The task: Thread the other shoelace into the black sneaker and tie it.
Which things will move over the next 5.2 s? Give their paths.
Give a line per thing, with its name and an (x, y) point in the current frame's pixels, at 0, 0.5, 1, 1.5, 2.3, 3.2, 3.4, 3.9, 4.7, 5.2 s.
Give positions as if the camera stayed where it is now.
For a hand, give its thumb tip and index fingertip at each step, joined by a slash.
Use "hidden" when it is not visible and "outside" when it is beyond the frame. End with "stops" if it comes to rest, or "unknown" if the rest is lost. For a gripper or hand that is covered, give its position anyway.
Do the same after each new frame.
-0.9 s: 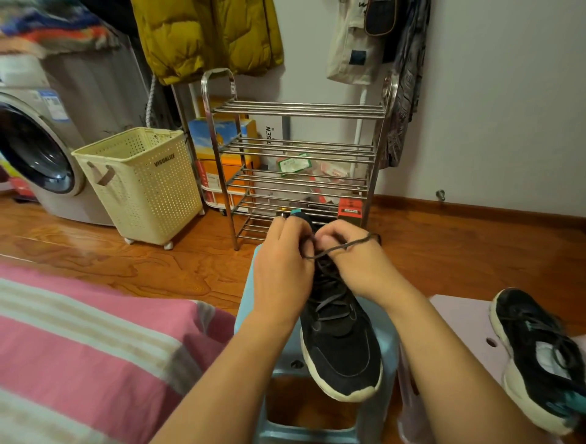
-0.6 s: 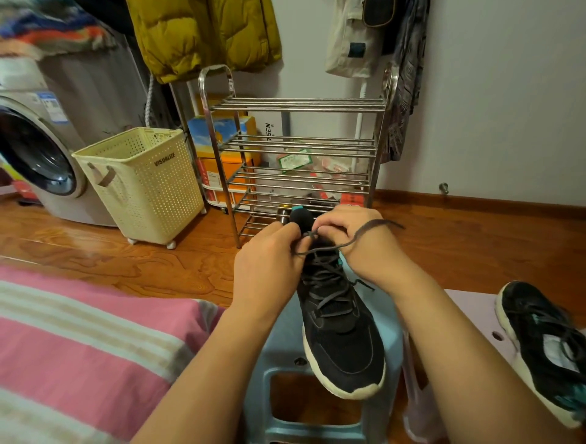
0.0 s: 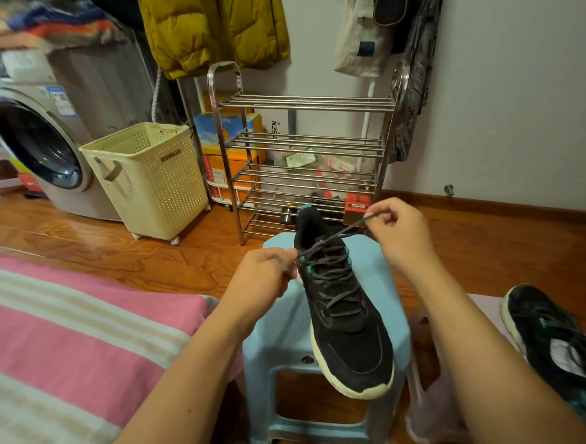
dark gray shoelace: (327, 255) (330, 257) (329, 263) (325, 263) (327, 262) (324, 259) (322, 258) (321, 265) (319, 264) (317, 258)
left hand: (290, 246)/(293, 275) (273, 254)/(272, 268) (306, 257)/(308, 267) (305, 286)/(304, 299) (280, 233)/(287, 222) (295, 214)/(315, 227) (294, 217)/(315, 233) (302, 231)/(315, 243) (300, 246)/(295, 241) (284, 259)/(283, 261)
right hand: (373, 218)/(367, 214) (374, 221)/(361, 218) (357, 227)/(348, 226) (348, 231)/(341, 227) (342, 217)/(342, 221) (333, 221)/(321, 218) (316, 239)/(308, 217) (331, 248)/(314, 230) (310, 239)/(301, 241) (330, 223)/(330, 224)

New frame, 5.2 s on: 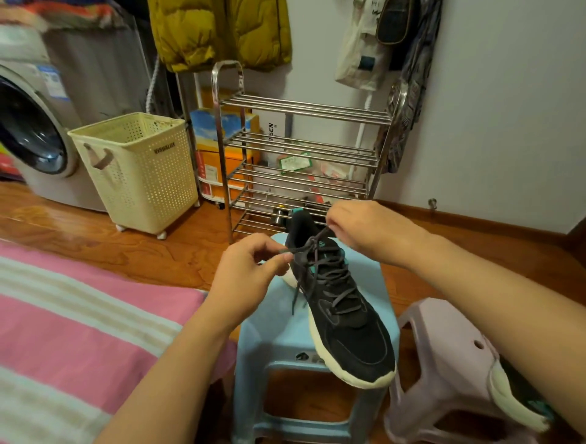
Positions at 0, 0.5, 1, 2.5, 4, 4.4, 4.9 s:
black sneaker with teal accents: (341, 304) (341, 304) (341, 304) (321, 171) hidden hidden (347, 108)
black sneaker with teal accents: (522, 395) (522, 395) (522, 395) (471, 198) hidden hidden (379, 112)
dark gray shoelace: (320, 258) (319, 263) (318, 269) (349, 131) hidden hidden hidden
white sneaker: hidden hidden hidden hidden outside outside (546, 146)
left hand: (288, 257)/(288, 259) (284, 237)/(290, 249) (274, 245)/(279, 244) (340, 185)/(325, 165) (581, 293)/(582, 297) outside (541, 179)/(543, 166)
right hand: (332, 225)/(332, 227) (322, 226)/(319, 226) (355, 227)/(345, 213) (473, 209)/(482, 211) outside outside outside

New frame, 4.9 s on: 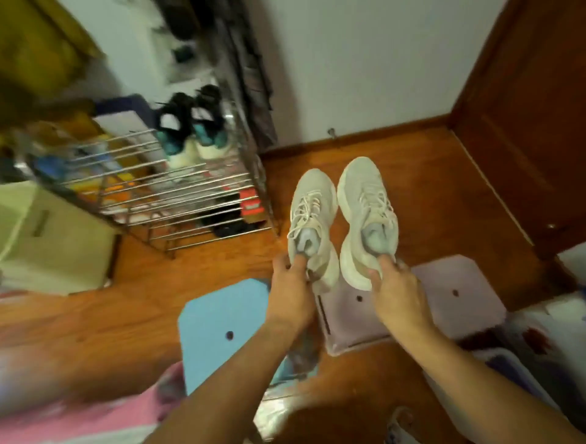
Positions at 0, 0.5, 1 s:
white sneaker: (312, 227) outside (72, 152)
white sneaker: (367, 220) (41, 174) (100, 142)
left hand: (303, 281)/(310, 254) outside/(3, 217) (70, 164)/(65, 151)
right hand: (371, 271)/(375, 263) (60, 200)/(62, 190) (95, 152)/(100, 142)

